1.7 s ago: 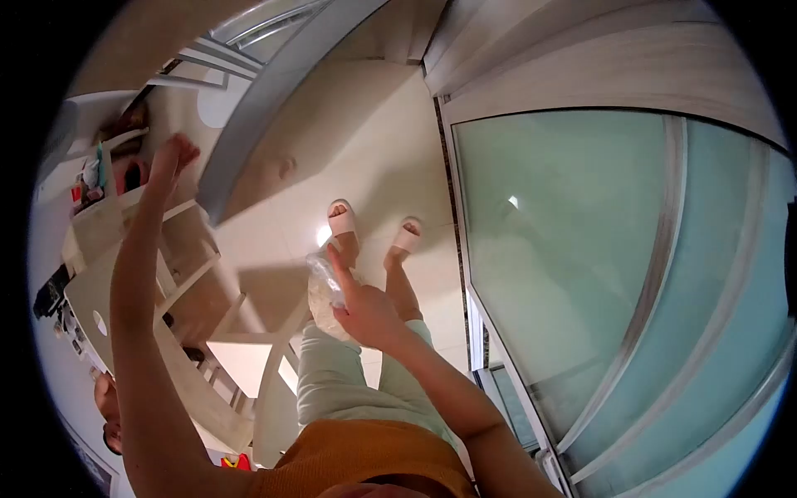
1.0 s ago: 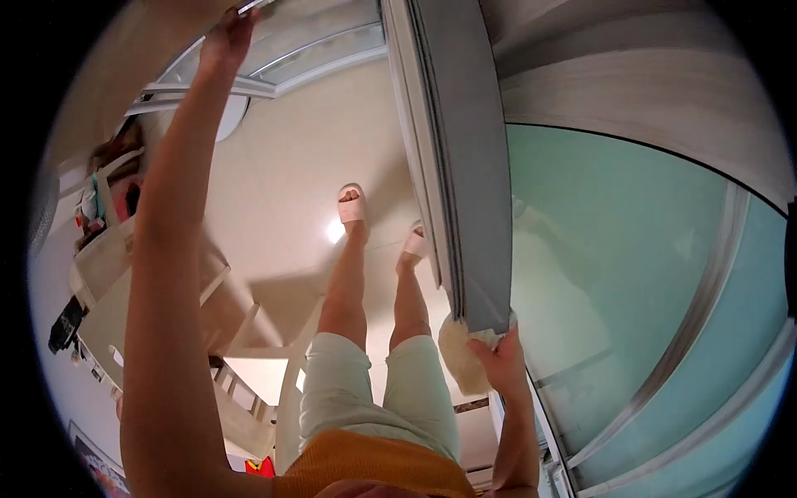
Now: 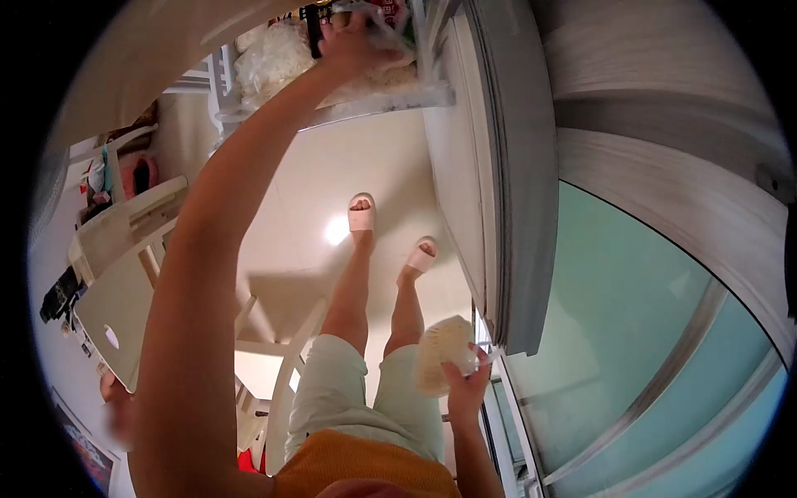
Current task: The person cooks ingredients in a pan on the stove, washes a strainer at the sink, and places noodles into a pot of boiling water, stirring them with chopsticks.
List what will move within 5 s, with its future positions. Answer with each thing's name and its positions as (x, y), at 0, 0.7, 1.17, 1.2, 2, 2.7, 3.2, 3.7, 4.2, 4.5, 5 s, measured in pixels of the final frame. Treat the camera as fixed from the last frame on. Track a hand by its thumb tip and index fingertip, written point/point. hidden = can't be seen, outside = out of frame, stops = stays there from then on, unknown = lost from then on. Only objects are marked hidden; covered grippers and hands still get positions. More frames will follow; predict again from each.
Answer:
grey-edged freezer door: (504, 181) (504, 181) (504, 181) (504, 181) (494, 180) (358, 144) (358, 144) (358, 144) hidden hidden hidden
clear freezer drawer: (326, 81) (326, 81) (317, 98) (318, 100) (324, 23) (206, 131) hidden hidden hidden hidden hidden
bag of yellowish noodles: (445, 355) (359, 77) (353, 56) (353, 58) hidden hidden hidden hidden hidden hidden hidden
thin clear plastic noodle bag: (374, 47) (256, 96) (255, 170) (256, 168) (281, 61) (320, 408) outside outside (557, 495) (611, 487) (650, 459)
block of white noodles: (326, 69) (253, 98) (256, 175) (257, 173) (276, 67) (314, 429) hidden hidden hidden hidden hidden
frosted glass sliding door: (648, 336) (648, 336) (648, 336) (648, 336) (648, 336) (648, 336) (648, 336) (648, 336) (502, 436) (467, 490) outside
left hand: (381, 46)/(361, 18) (241, 74)/(270, 69) (243, 144)/(267, 130) (244, 144)/(266, 130) (273, 36)/(275, 39) (319, 400)/(329, 399) outside outside (517, 490)/(524, 485) outside/(509, 491) (495, 492)/(493, 487)
right hand: (449, 367)/(470, 347) (388, 68)/(415, 50) (341, 78)/(363, 68) (348, 88)/(371, 77) (484, 271)/(513, 245) (421, 425)/(424, 402) outside outside outside (610, 493)/(612, 494) (653, 462)/(654, 463)

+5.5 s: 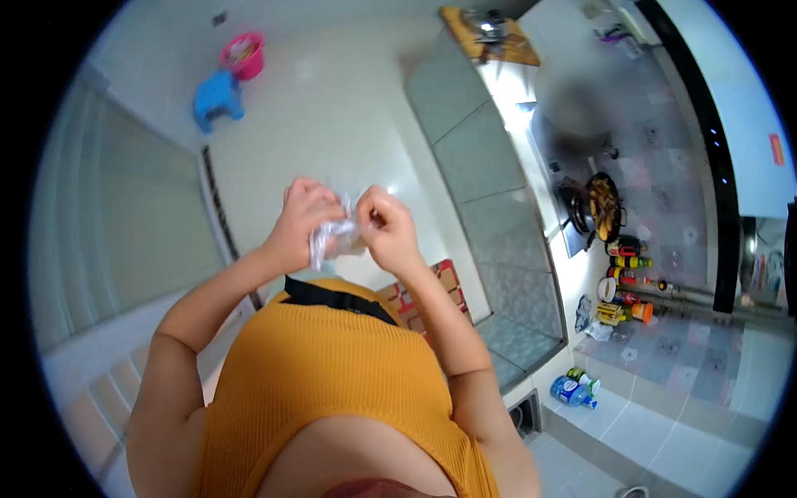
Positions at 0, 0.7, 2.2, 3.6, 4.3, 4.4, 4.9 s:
thin clear plastic noodle bag: (336, 234) (486, 93) (561, 83) (596, 119) (616, 121) (615, 122) (608, 126)
block of white noodles: hidden (482, 96) (561, 81) (595, 109) (618, 112) stops
left hand: (332, 241)/(338, 217) (483, 61)/(482, 64) (582, 70)/(574, 77) (601, 119)/(597, 122) (617, 116)/(624, 115) (618, 118)/(627, 116) (617, 108)/(624, 109)
right hand: (364, 227)/(367, 224) (504, 106)/(509, 108) (559, 96)/(559, 100) (608, 124)/(600, 111) (622, 122)/(614, 123) (620, 122)/(612, 124) (621, 138)/(617, 131)

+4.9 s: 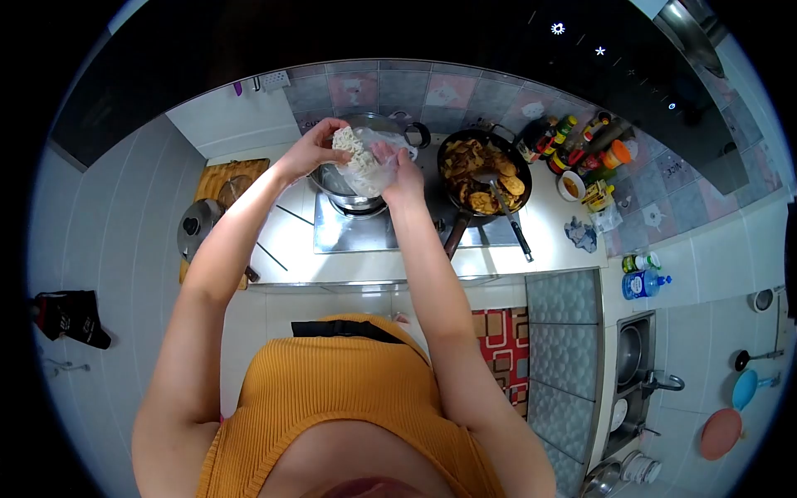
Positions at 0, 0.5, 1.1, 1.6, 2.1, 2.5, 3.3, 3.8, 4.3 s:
thin clear plastic noodle bag: (376, 162) (375, 130) (367, 117) (364, 107) (382, 126) (397, 134) (375, 115) (372, 118) (241, 218)
block of white noodles: (352, 149) (353, 131) (352, 131) (348, 123) (355, 135) (362, 136) hidden hidden hidden
left hand: (349, 155)/(352, 128) (363, 144)/(348, 123) (364, 134)/(360, 123) (356, 117)/(353, 116) (357, 147)/(351, 144) (359, 148)/(356, 143) (343, 166)/(338, 159) (360, 121)/(362, 114) (258, 230)/(259, 221)
right hand: (403, 147)/(388, 143) (387, 127)/(377, 122) (371, 131)/(379, 133) (369, 134)/(373, 122) (390, 121)/(390, 117) (428, 127)/(431, 126) (392, 117)/(388, 108) (377, 140)/(384, 119) (291, 200)/(280, 185)

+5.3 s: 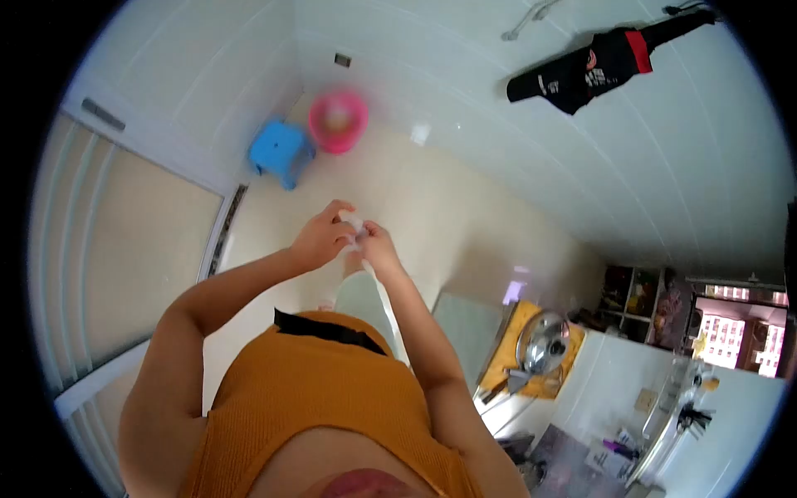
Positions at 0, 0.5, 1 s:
thin clear plastic noodle bag: (352, 230) (357, 88) (360, 131)
left hand: (348, 239)/(350, 236) (337, 96)/(336, 92) (386, 241)/(393, 240)
right hand: (354, 236)/(355, 224) (469, 250)/(470, 254) (402, 373)/(402, 369)

